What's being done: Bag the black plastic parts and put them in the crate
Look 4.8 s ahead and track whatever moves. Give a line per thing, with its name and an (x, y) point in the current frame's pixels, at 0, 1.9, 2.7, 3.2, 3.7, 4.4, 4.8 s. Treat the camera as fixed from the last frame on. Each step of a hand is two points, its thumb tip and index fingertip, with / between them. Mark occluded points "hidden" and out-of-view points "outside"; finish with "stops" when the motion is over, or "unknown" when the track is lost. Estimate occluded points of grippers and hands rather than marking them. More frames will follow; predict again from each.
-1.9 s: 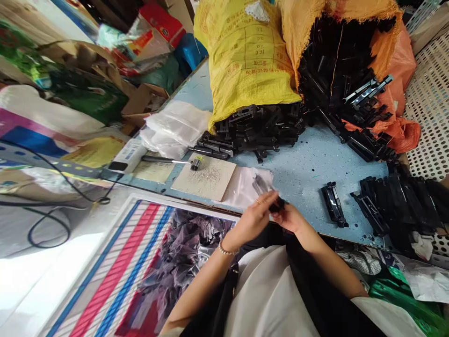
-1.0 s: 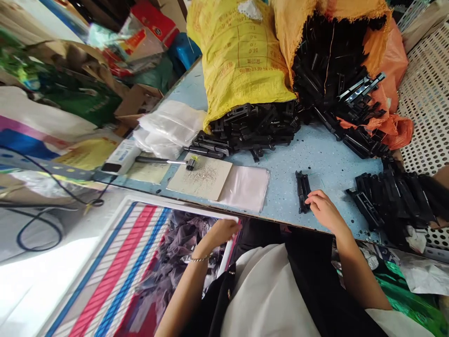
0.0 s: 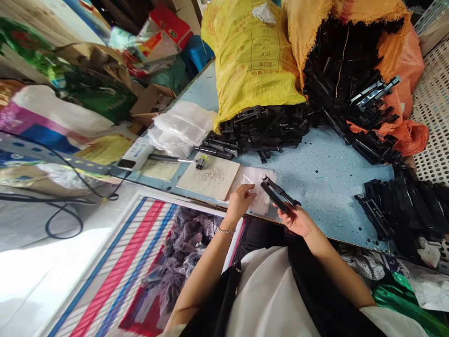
black plastic part: hidden (279, 144) (309, 191) (317, 196) (300, 192) (312, 214) (312, 214)
black plastic part: hidden hidden hidden hidden hidden (296, 184) (300, 205)
right hand: (282, 204)/(277, 205) (277, 156)/(273, 147) (316, 201)/(316, 199) (321, 195)/(316, 204) (307, 194)/(306, 205) (304, 184)/(298, 193) (307, 184)/(309, 185)

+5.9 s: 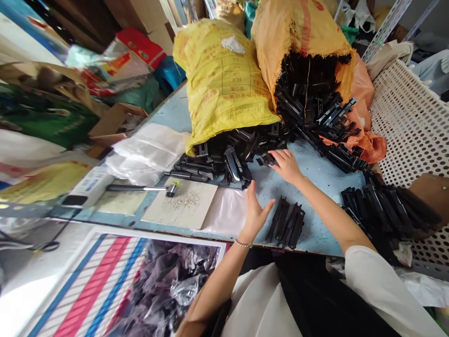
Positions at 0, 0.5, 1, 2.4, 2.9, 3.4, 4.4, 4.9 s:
black plastic part: (270, 157) (282, 208) (263, 198) hidden (296, 222) stops
black plastic part: hidden hidden hidden (269, 210) (269, 220) (282, 218) stops
black plastic part: hidden hidden hidden (316, 190) (312, 184) (301, 213) (286, 224) (287, 222)
left hand: (274, 200)/(258, 181) (287, 213)/(278, 190) unknown
right hand: (269, 165)/(265, 157) (288, 194)/(292, 192) (272, 211)/(277, 217) (281, 209)/(280, 213) (308, 183)/(309, 183) (302, 204)/(294, 202) (292, 215)/(294, 205) (296, 203)/(297, 215)

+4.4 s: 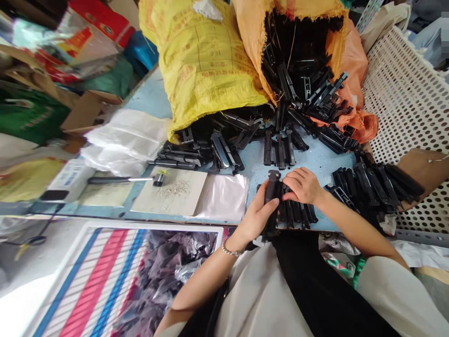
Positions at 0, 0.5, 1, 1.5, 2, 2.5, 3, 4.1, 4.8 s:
black plastic part: (309, 212) (309, 212) (309, 212) (306, 200) (305, 196) (312, 191) stops
black plastic part: (272, 201) (272, 198) (270, 201) (258, 199) (255, 201) (257, 199) (256, 194) (253, 194) (236, 208)
right hand: (281, 194)/(284, 186) (284, 182)/(286, 194) (278, 190)/(282, 189) (267, 215)/(276, 212) (296, 201)/(297, 193) (266, 225)/(266, 206) (269, 208)/(263, 206) (269, 204)/(260, 207) (253, 209)/(240, 221)

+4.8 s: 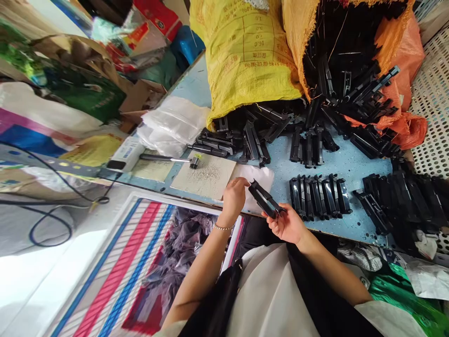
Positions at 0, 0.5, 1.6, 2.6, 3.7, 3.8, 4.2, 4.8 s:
black plastic part: (298, 195) (298, 195) (298, 195) (299, 206) (280, 196) (279, 196) (273, 198) (265, 199)
black plastic part: (266, 199) (267, 198) (274, 212) hidden hidden hidden hidden hidden
left hand: (242, 186)/(249, 185) (239, 190)/(244, 172) (246, 202)/(254, 177) unknown
right hand: (278, 204)/(265, 213) (279, 205)/(267, 212) (289, 217)/(276, 230) (293, 191)/(287, 196) (285, 210)/(287, 212) (285, 210)/(287, 213) (278, 206)/(280, 206) (269, 205)/(265, 210)

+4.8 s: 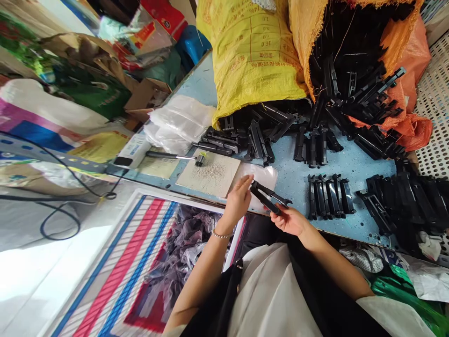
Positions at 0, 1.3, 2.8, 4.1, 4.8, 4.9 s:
black plastic part: (332, 197) (332, 197) (332, 197) (315, 201) (289, 197) (287, 194)
black plastic part: (316, 197) (303, 204) (274, 195) hidden hidden hidden
left hand: (250, 192)/(257, 176) (242, 228)/(233, 236) (248, 189)/(254, 186) unknown
right hand: (273, 204)/(268, 208) (310, 209)/(310, 202) (279, 201)/(277, 202) (321, 208)/(321, 202) (295, 206)/(295, 212) (291, 205)/(290, 209)

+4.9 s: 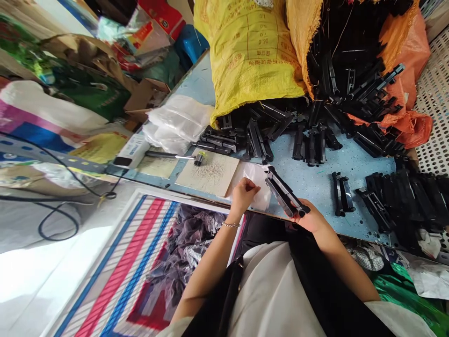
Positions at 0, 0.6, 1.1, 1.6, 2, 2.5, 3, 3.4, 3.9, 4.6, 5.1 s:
black plastic part: (343, 194) (343, 194) (343, 194) (342, 194) (309, 192) (292, 188) (292, 191) (278, 195) (273, 190) (271, 191) hidden
black plastic part: (285, 192) (287, 191) (270, 189) (216, 251) hidden hidden hidden hidden hidden hidden hidden
clear plastic bag: (256, 185) (258, 187) (266, 183) (215, 254) hidden hidden hidden hidden hidden hidden hidden
clear plastic bag: hidden hidden hidden (254, 185) (257, 186) (256, 185) (257, 185) (259, 186) (260, 182) (267, 184) hidden
left hand: (259, 187)/(253, 186) (251, 189)/(254, 174) (277, 222)/(289, 204) (232, 223)/(227, 232) (263, 184)/(263, 187) (264, 188)/(265, 190) (258, 183)/(254, 188) (255, 183)/(253, 184) (255, 196)/(268, 181) (271, 221)/(283, 204) unknown
right hand: (290, 204)/(289, 207) (286, 200)/(276, 202) (273, 207)/(272, 207) (345, 202)/(350, 192) (316, 201)/(314, 193) (295, 202)/(293, 200) (298, 205)/(297, 205) (284, 204)/(279, 206) (273, 197)/(269, 199) (273, 210)/(271, 205) (320, 146)/(320, 142)

